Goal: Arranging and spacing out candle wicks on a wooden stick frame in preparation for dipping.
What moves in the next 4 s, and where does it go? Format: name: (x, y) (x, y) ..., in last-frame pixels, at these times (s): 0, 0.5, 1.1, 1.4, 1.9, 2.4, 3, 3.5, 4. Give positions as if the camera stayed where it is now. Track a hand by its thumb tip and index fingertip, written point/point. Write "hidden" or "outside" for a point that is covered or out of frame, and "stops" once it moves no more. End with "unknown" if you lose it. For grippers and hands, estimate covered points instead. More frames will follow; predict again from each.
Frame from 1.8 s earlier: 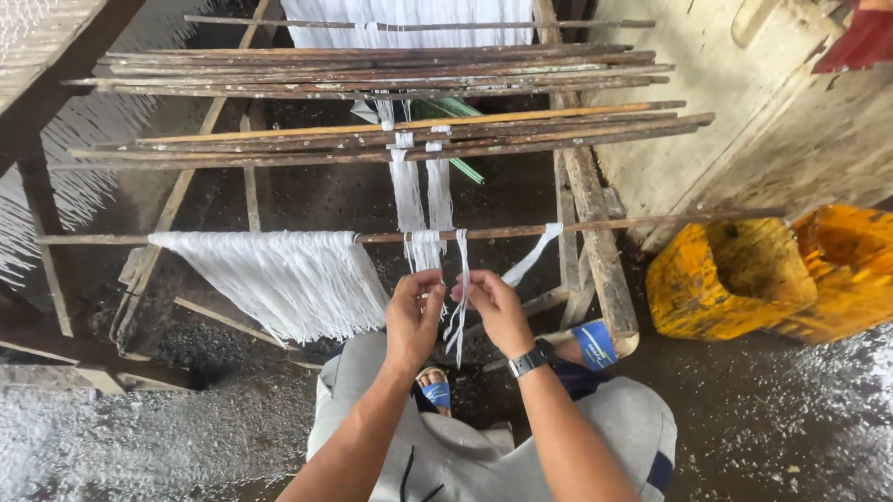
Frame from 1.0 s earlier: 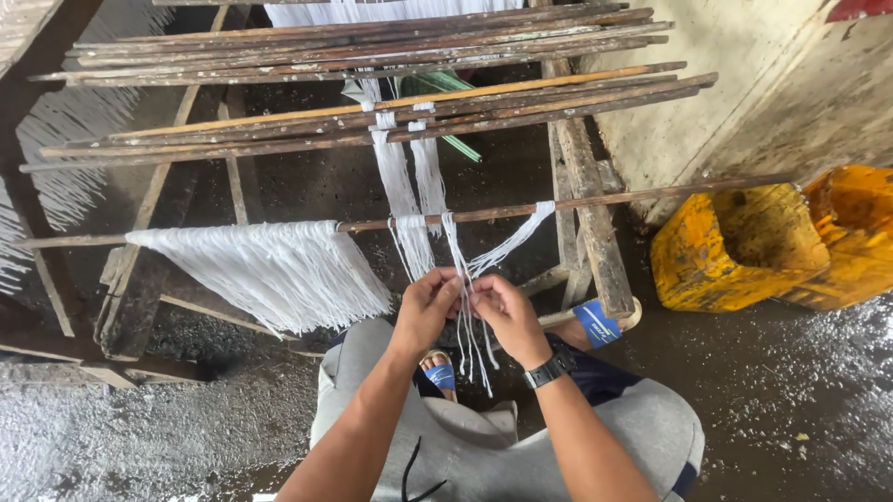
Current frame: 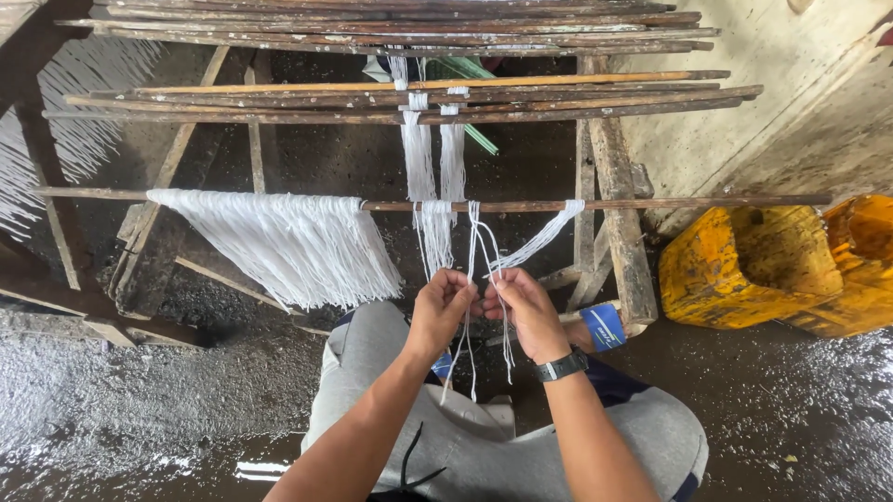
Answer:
thin bunch of white wicks: (483, 279) (492, 274) (491, 272) (482, 261) (487, 275) (491, 273) (495, 268) (527, 251) (522, 235)
left hand: (474, 288)/(472, 287) (473, 301)/(478, 304) (477, 313)/(480, 310) (485, 264)/(481, 257) (485, 282)/(487, 279) (476, 378)/(473, 371) (449, 260)/(454, 232) (432, 246)/(438, 234) (448, 228)/(431, 232)
right hand: (496, 283)/(491, 279) (486, 288)/(485, 284) (512, 270)/(494, 288) (483, 289)/(483, 279) (502, 276)/(494, 264) (490, 275)/(487, 267) (499, 274)/(500, 266) (519, 269)/(531, 259) (461, 279)/(457, 283)

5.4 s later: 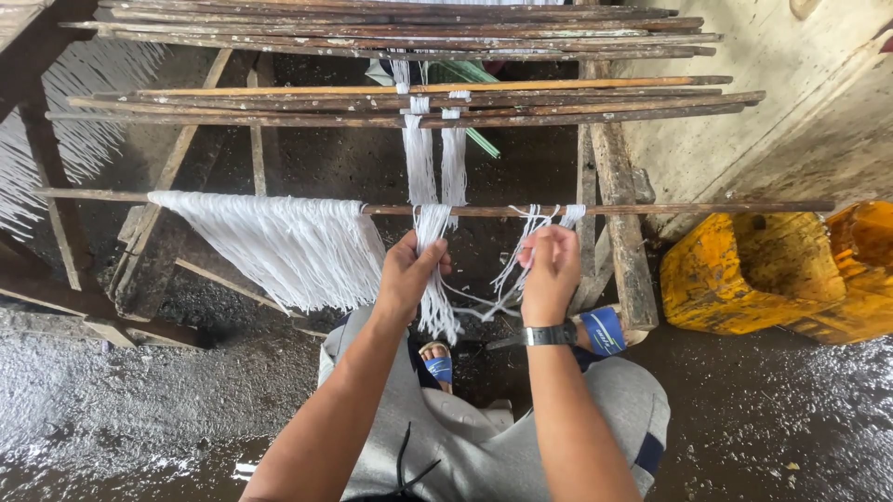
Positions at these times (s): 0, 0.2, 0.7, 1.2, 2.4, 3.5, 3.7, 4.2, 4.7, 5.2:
thin bunch of white wicks: (519, 248) (518, 249) (519, 227) stops
bundle of white wicks: (433, 268) (433, 272) (424, 272) (438, 244) (445, 253) (426, 262) (423, 263) (425, 262) (425, 262) (418, 261)
left hand: (444, 242)/(444, 246) (447, 254)/(450, 258) (437, 262)/(438, 261) (456, 256)/(456, 257) (460, 268)/(456, 271) (451, 275)/(443, 280) (452, 276)/(445, 280) (447, 279)/(443, 281) (444, 268)/(442, 268) (441, 263)/(441, 269)
right hand: (544, 232)/(542, 232) (533, 251)/(532, 245) (465, 352)/(466, 354) (456, 244)/(454, 242) (472, 247)/(468, 251) (447, 264)/(452, 259) (440, 264)/(441, 261) (454, 264)/(452, 259) (451, 267)/(451, 264) (442, 278)/(445, 262)

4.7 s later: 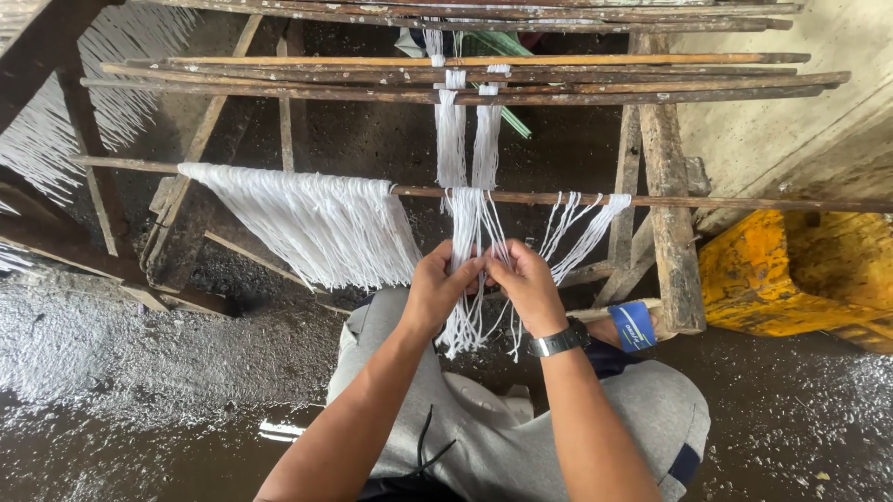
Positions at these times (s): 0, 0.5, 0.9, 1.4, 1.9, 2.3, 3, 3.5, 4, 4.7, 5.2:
small bunch of white wicks: (501, 254) (494, 255) (506, 257) (505, 256) (521, 257) (536, 247) (515, 254) stops
right hand: (485, 261)/(485, 258) (475, 273)/(479, 255) (499, 264)/(496, 255) (497, 263)/(494, 253) (529, 232)/(509, 241) (532, 231)/(531, 232) (485, 256)/(483, 249) (502, 245)/(496, 247) (481, 249)/(482, 249) (494, 247)/(487, 247) (480, 248)/(485, 246)

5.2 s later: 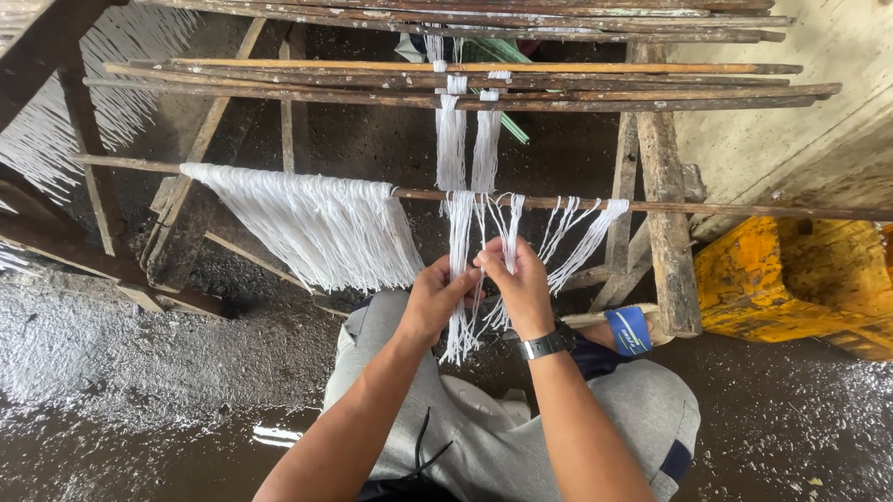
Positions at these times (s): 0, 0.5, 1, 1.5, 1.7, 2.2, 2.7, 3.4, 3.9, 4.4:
bundle of white wicks: (459, 271) (458, 268) (456, 263) (424, 245) (431, 253) (441, 242) (441, 242) hidden hidden hidden
small bunch of white wicks: (509, 259) (510, 258) (505, 261) (560, 244) (548, 245) (527, 214) (517, 247) (561, 175) (574, 166) (591, 175)
left hand: (479, 270)/(476, 279) (478, 270)/(476, 275) (474, 264)/(472, 268) (431, 240)/(436, 250) (439, 275)/(431, 282) (407, 243)/(401, 230) (378, 57)/(374, 45) (434, 23)/(429, 3) outside (374, 58)/outside
right hand: (480, 252)/(486, 250) (489, 255)/(490, 252) (482, 259)/(481, 252) (566, 236)/(553, 239) (533, 259)/(536, 266) (495, 266)/(493, 263) (530, 187)/(532, 193) (581, 137)/(578, 162) (597, 140)/(593, 155) (608, 151)/(599, 162)

